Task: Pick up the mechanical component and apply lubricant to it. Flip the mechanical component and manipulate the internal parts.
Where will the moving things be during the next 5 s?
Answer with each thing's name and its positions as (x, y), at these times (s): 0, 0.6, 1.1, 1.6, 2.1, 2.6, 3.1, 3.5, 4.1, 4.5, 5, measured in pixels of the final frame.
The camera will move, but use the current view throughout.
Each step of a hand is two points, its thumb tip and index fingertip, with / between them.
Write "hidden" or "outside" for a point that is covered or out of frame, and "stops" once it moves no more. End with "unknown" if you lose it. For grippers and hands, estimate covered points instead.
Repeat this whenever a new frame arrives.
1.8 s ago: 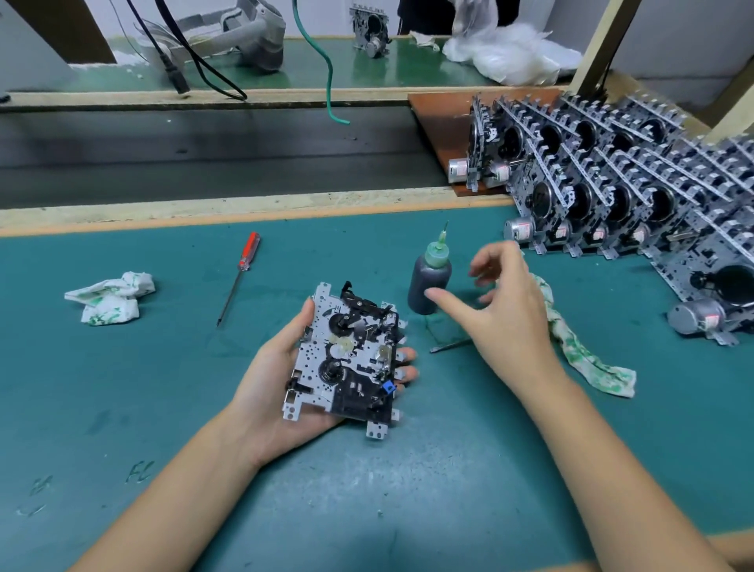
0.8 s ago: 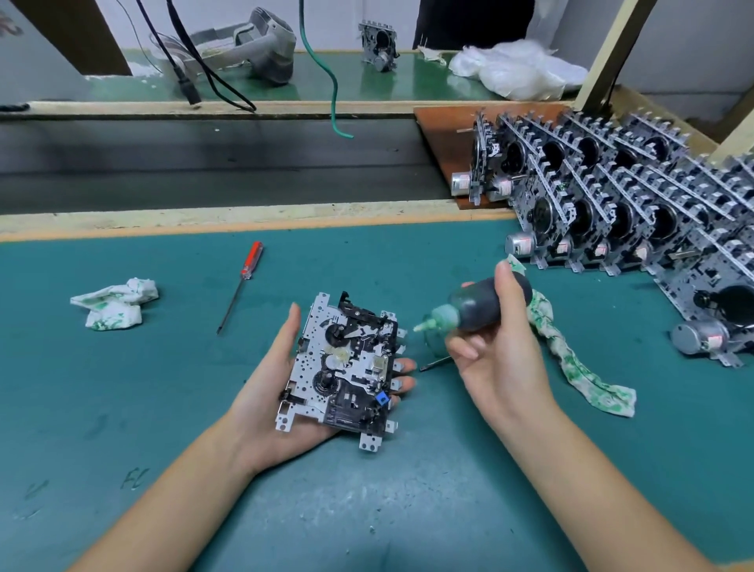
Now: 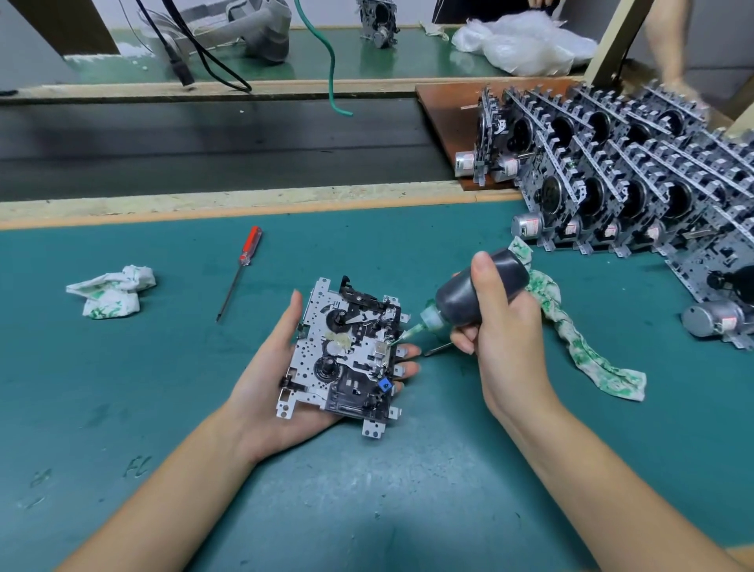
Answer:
metal cassette mechanism with motor: (345, 356) (344, 356) (350, 357) (356, 386) (371, 427) (380, 417) (383, 414) (382, 412) (388, 424) (388, 417) (391, 418)
dark lubricant bottle with green nozzle: (475, 291) (476, 290) (459, 262) (440, 284) stops
left hand: (315, 289)/(397, 324) (311, 288)/(398, 323) (314, 286)/(401, 327) (325, 298)/(402, 357) (386, 332)/(409, 407) (383, 511)/(309, 483) (378, 476)/(284, 493) (384, 482)/(290, 485) (383, 521)/(296, 500) (372, 463)/(284, 490) (368, 461)/(286, 491)
right hand: (478, 256)/(472, 290) (476, 254)/(466, 294) (439, 273)/(463, 251) (422, 302)/(457, 274) (417, 459)/(467, 409) (413, 475)/(481, 455) (413, 498)/(478, 463) (414, 465)/(472, 455) (413, 480)/(482, 461) (424, 487)/(486, 463) (425, 477)/(488, 464)

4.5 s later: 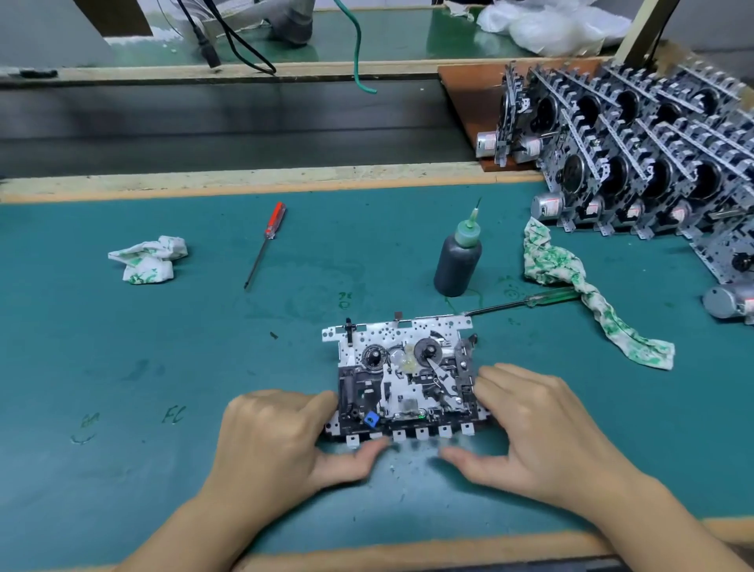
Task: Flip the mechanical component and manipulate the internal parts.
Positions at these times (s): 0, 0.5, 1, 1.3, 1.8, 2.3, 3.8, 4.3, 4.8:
metal cassette mechanism with motor: (404, 379) (407, 380) (410, 382) (413, 380) (416, 385) (408, 388) (389, 395) (390, 394) (400, 398)
left hand: (389, 416)/(307, 440) (385, 415)/(309, 440) (404, 447)/(321, 448) (409, 451)/(317, 441) (401, 462)/(325, 440) (402, 442)/(315, 448) (358, 388)/(297, 442) (357, 336)/(337, 342) (410, 378)/(432, 356)
right hand: (436, 445)/(497, 427) (437, 435)/(499, 427) (438, 432)/(494, 426) (435, 424)/(484, 422) (441, 437)/(491, 422) (436, 440)/(489, 426) (460, 392)/(474, 452) (422, 443)/(430, 363) (416, 421)/(426, 380)

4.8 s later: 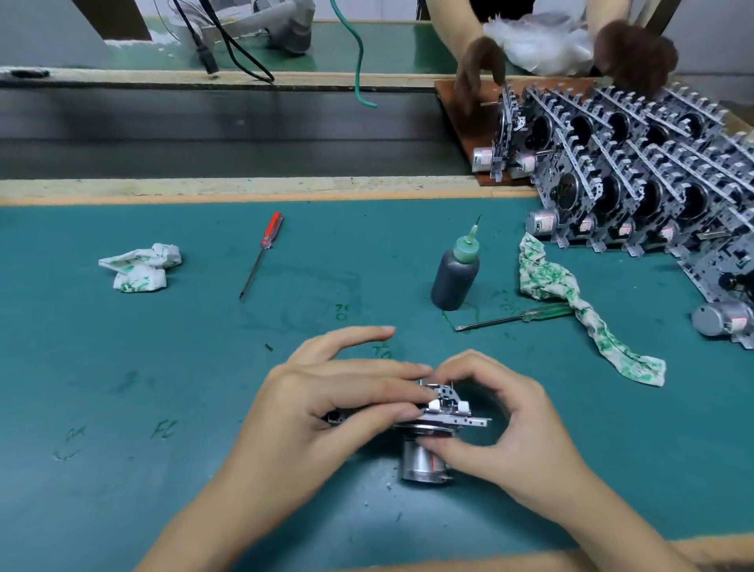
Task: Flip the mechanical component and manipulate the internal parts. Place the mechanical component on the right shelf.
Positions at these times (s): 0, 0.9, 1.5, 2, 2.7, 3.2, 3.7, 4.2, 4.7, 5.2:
metal cassette mechanism with motor: (401, 416) (404, 414) (406, 413) (404, 416) (403, 416) (404, 416) (403, 413) (588, 386) (718, 294) (730, 285)
left hand: (412, 397)/(433, 374) (409, 394)/(425, 357) (414, 395)/(426, 360) (414, 393)/(430, 370) (414, 396)/(427, 358) (413, 393)/(426, 354) (420, 403)/(434, 384) (578, 340)/(582, 322) (654, 300)/(728, 227) (645, 290)/(737, 221)
right hand: (416, 439)/(425, 397) (415, 441)/(417, 393) (450, 433)/(456, 388) (413, 441)/(419, 398) (415, 440)/(410, 390) (465, 415)/(453, 395) (444, 402)/(469, 396) (615, 356)/(690, 395) (726, 266)/outside (745, 251)/outside

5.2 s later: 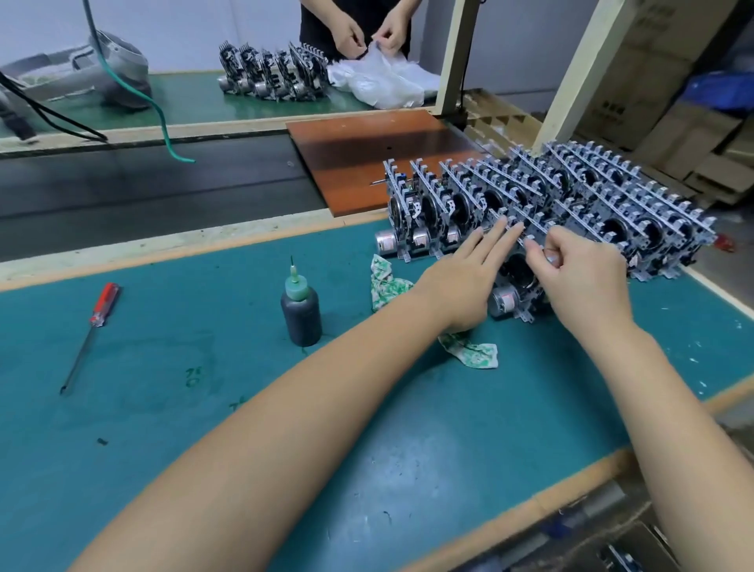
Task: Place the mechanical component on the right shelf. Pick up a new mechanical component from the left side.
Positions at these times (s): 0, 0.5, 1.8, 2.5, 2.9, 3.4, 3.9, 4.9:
metal cassette mechanism with motor: hidden hidden outside outside outside (273, 420) (279, 416) (270, 427)
left hand: (473, 286)/(517, 218) (474, 297)/(504, 234) outside outside (20, 387)/(19, 329) (305, 483)/(290, 405) (249, 490)/(232, 365) (255, 520)/(244, 360)
right hand: (526, 241)/(554, 268) (529, 234)/(549, 251) outside outside (60, 379)/(25, 359) (360, 393)/(347, 414) (366, 387)/(350, 397) (332, 365)/(327, 350)

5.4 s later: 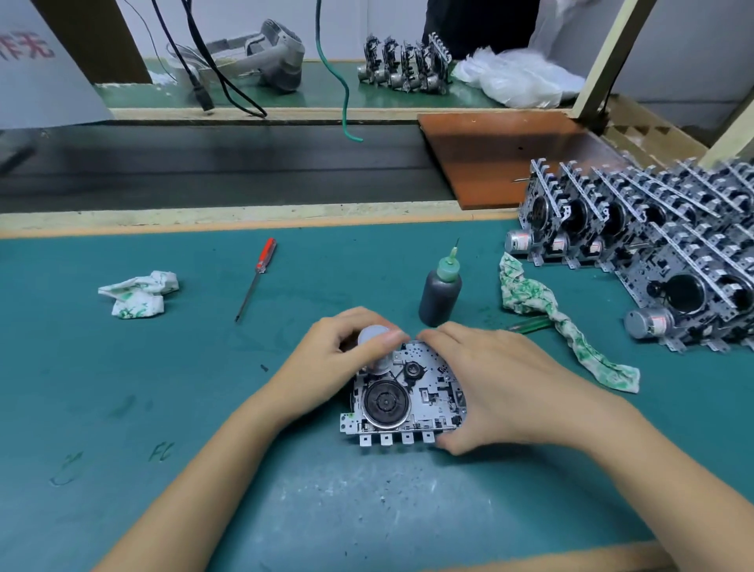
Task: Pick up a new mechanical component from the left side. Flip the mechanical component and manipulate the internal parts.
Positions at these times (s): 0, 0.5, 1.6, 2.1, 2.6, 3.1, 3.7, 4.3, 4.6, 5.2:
metal cassette mechanism with motor: (404, 393) (355, 350) (362, 359) (359, 357) (361, 357) (365, 357) (363, 356) (362, 347) (350, 349) (340, 335)
dark lubricant bottle with green nozzle: (441, 294) (441, 294) (441, 294) (441, 294) (441, 294) (441, 294) (441, 294) (441, 294) (441, 294) (462, 274)
green-handled screwdriver: (516, 328) (516, 328) (469, 378) (465, 408) (462, 410) (469, 409) (463, 409) (479, 384) (462, 353) (451, 354)
left hand: (402, 333)/(409, 345) (274, 269)/(410, 298) (326, 293)/(403, 326) (326, 301)/(400, 322) (327, 300)/(399, 323) (331, 298)/(397, 323) (327, 301)/(398, 324) (298, 291)/(391, 324) (305, 299)/(384, 316) (293, 286)/(369, 294)
right hand: (421, 440)/(409, 335) (382, 405)/(326, 400) (411, 340)/(427, 390) (398, 364)/(417, 408) (395, 361)/(430, 415) (396, 360)/(453, 397) (391, 356)/(448, 400) (418, 338)/(450, 387) (432, 314)/(455, 341) (444, 273)/(448, 251)

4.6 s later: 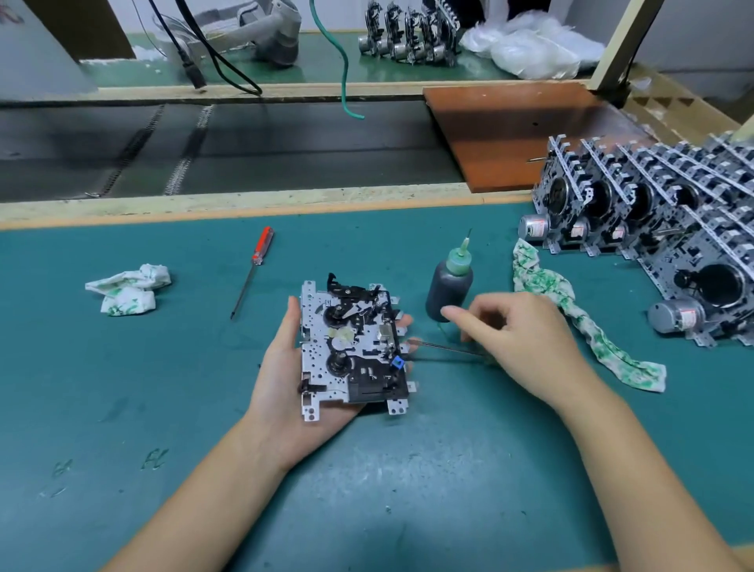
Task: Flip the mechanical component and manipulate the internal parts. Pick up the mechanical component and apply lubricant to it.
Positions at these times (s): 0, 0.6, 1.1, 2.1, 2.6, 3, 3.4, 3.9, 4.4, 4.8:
metal cassette mechanism with motor: (353, 347) (342, 333) (377, 367) (376, 365) (375, 366) (377, 364) (381, 369) (366, 405) (394, 394) (394, 403)
dark lubricant bottle with green nozzle: (450, 287) (474, 264) (513, 268) (500, 289) (502, 288) (501, 265) (468, 282) (462, 286) stops
left hand: (305, 294)/(390, 311) (290, 281)/(373, 288) (340, 307)/(420, 328) (343, 308)/(422, 328) (345, 308)/(420, 327) (345, 307)/(423, 329) (345, 296)/(432, 336) (366, 318)/(412, 375) (396, 451)/(305, 439) (395, 467)/(309, 483)
right hand: (441, 309)/(466, 337) (455, 264)/(458, 239) (510, 250)/(497, 252) (488, 258)/(500, 299) (491, 258)/(499, 296) (488, 240)/(496, 254) (442, 297)/(474, 264) (428, 426)/(428, 357) (431, 436)/(480, 411) (431, 452)/(485, 438)

